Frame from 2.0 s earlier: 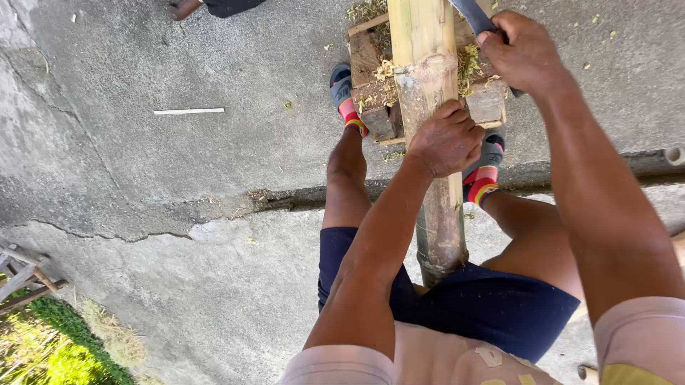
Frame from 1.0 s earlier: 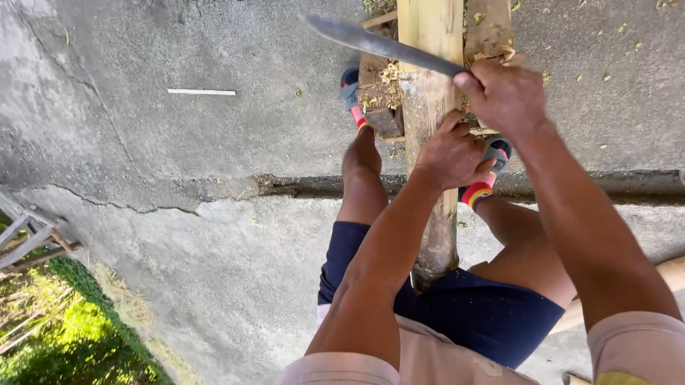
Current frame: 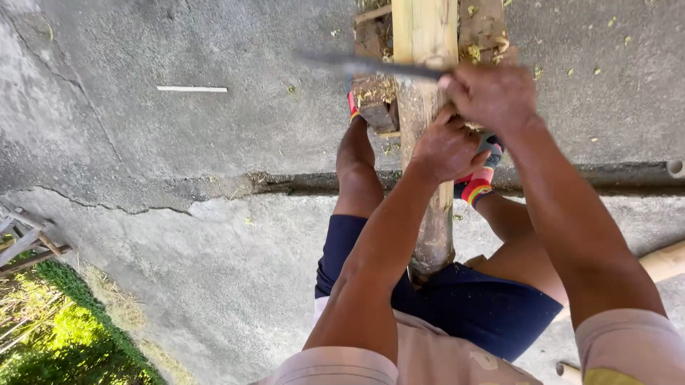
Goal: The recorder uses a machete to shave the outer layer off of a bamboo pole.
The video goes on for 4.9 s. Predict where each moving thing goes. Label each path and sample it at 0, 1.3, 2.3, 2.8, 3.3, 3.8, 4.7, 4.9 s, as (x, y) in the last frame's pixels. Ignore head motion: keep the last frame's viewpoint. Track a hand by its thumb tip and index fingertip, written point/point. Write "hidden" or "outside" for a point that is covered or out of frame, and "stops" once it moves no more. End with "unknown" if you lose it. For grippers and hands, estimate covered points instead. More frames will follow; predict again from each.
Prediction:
machete with black handle: (396, 70) (457, 25) (427, 35) (408, 43) (410, 88) (414, 64) (428, 74) (432, 87)
left hand: (487, 154)/(468, 144) (491, 158)/(469, 149) (488, 153)/(468, 148) (487, 152)/(469, 144) (490, 154)/(466, 148) (487, 154)/(465, 147) (384, 22)/(358, 41) (384, 40)/(361, 58)
right hand: (445, 77)/(470, 86) (470, 55)/(484, 72) (460, 65)/(470, 72) (456, 68)/(479, 80) (470, 94)/(490, 98) (471, 96)/(486, 100) (488, 81)/(494, 101) (490, 81)/(498, 108)

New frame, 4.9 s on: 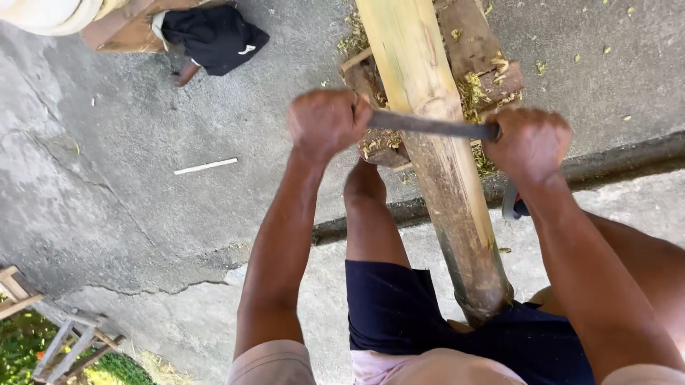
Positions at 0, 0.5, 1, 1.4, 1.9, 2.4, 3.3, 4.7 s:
left hand: (362, 96)/(344, 117) (357, 81)/(336, 104) (364, 88)/(342, 110) (363, 101)/(342, 121) (361, 75)/(341, 95) (369, 103)/(350, 126) (354, 99)/(335, 123) (363, 84)/(339, 98)
right hand: (488, 103)/(504, 128) (492, 113)/(502, 146) (490, 114)/(503, 140) (494, 132)/(508, 154) (493, 116)/(504, 141) (494, 138)/(509, 151) (476, 129)/(499, 152) (487, 115)/(495, 122)

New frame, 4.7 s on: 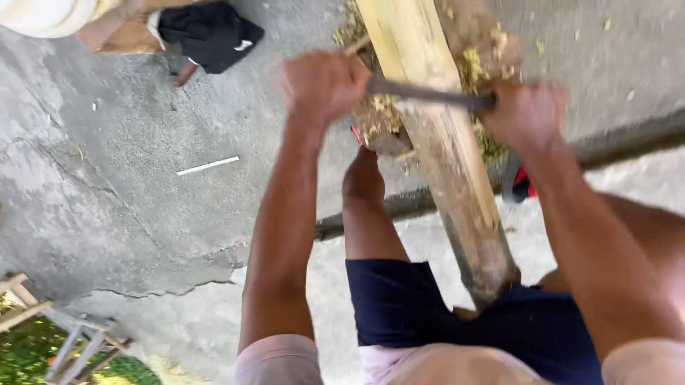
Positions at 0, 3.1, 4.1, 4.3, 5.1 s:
machete with black handle: (424, 94) hidden (425, 89) (432, 125) (421, 117)
left hand: (362, 60)/(340, 77) (330, 24)/(316, 56) (355, 74)/(344, 95) (362, 109)/(352, 124) (352, 88)/(342, 111)
right hand: (490, 89)/(497, 96) (526, 7)/(535, 21) (495, 77)/(518, 96) (505, 112)/(519, 122) (489, 107)/(511, 120)

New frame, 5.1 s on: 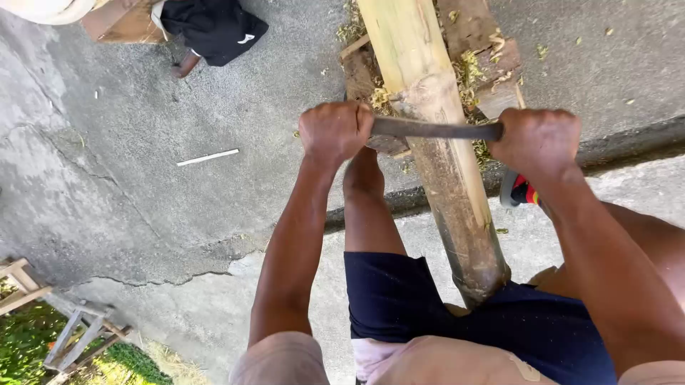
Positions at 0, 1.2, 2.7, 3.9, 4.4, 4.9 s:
machete with black handle: (428, 129) (428, 107) (431, 113) (432, 117) (434, 90) (435, 116)
left hand: (361, 100)/(350, 122) (360, 80)/(345, 106) (381, 58)/(353, 88) (383, 64)/(359, 95) (371, 65)/(351, 94) (370, 63)/(347, 90)
right hand: (495, 122)/(517, 135) (494, 104)/(511, 120) (483, 109)/(495, 125) (472, 119)/(484, 123) (494, 102)/(506, 108) (498, 100)/(506, 109)

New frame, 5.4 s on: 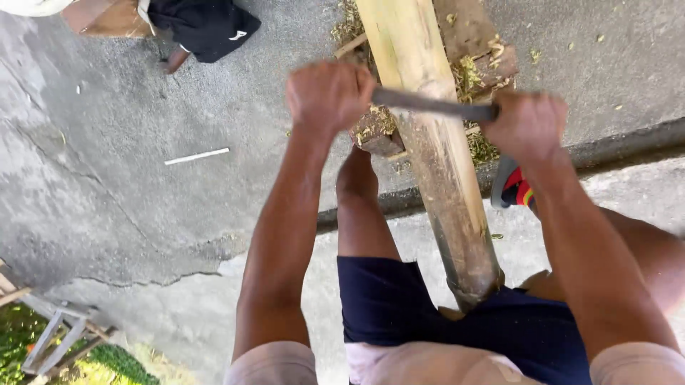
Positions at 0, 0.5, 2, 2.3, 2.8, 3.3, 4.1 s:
machete with black handle: (426, 104) (425, 95) (426, 104) (426, 110) (423, 92) (429, 113) (414, 88)
left hand: (363, 66)/(342, 95) (368, 70)/(345, 99) (375, 53)/(347, 83) (376, 51)/(348, 78) (370, 50)/(343, 77) (382, 65)/(354, 90) (513, 178)/(481, 173)
right hand: (489, 100)/(502, 111) (485, 108)/(503, 113) (475, 107)/(489, 122) (473, 109)/(486, 115) (477, 107)/(488, 121) (490, 123)/(498, 138) (464, 111)/(490, 108)

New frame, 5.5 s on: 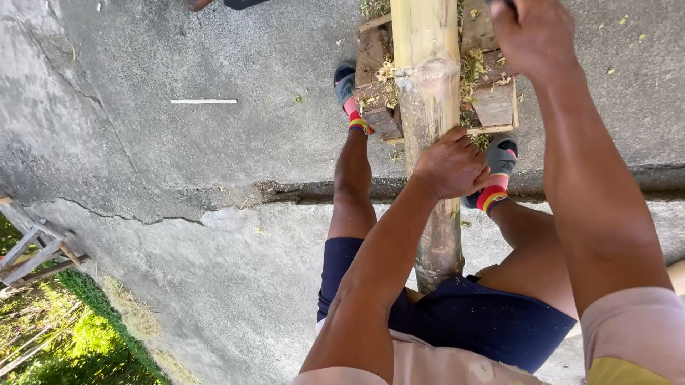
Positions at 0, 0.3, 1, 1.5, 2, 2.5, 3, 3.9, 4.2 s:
machete with black handle: (492, 3) (410, 22) (469, 1) (405, 63) outside (410, 49) (421, 48) (510, 15) hidden
right hand: (502, 10)/(501, 25) (466, 30)/(502, 45) (497, 34)/(514, 46) (461, 61)/(485, 67) (489, 16)/(508, 22) (447, 73)/(478, 57) (455, 68)/(498, 67) (491, 38)/(513, 47) (499, 31)/(516, 43)

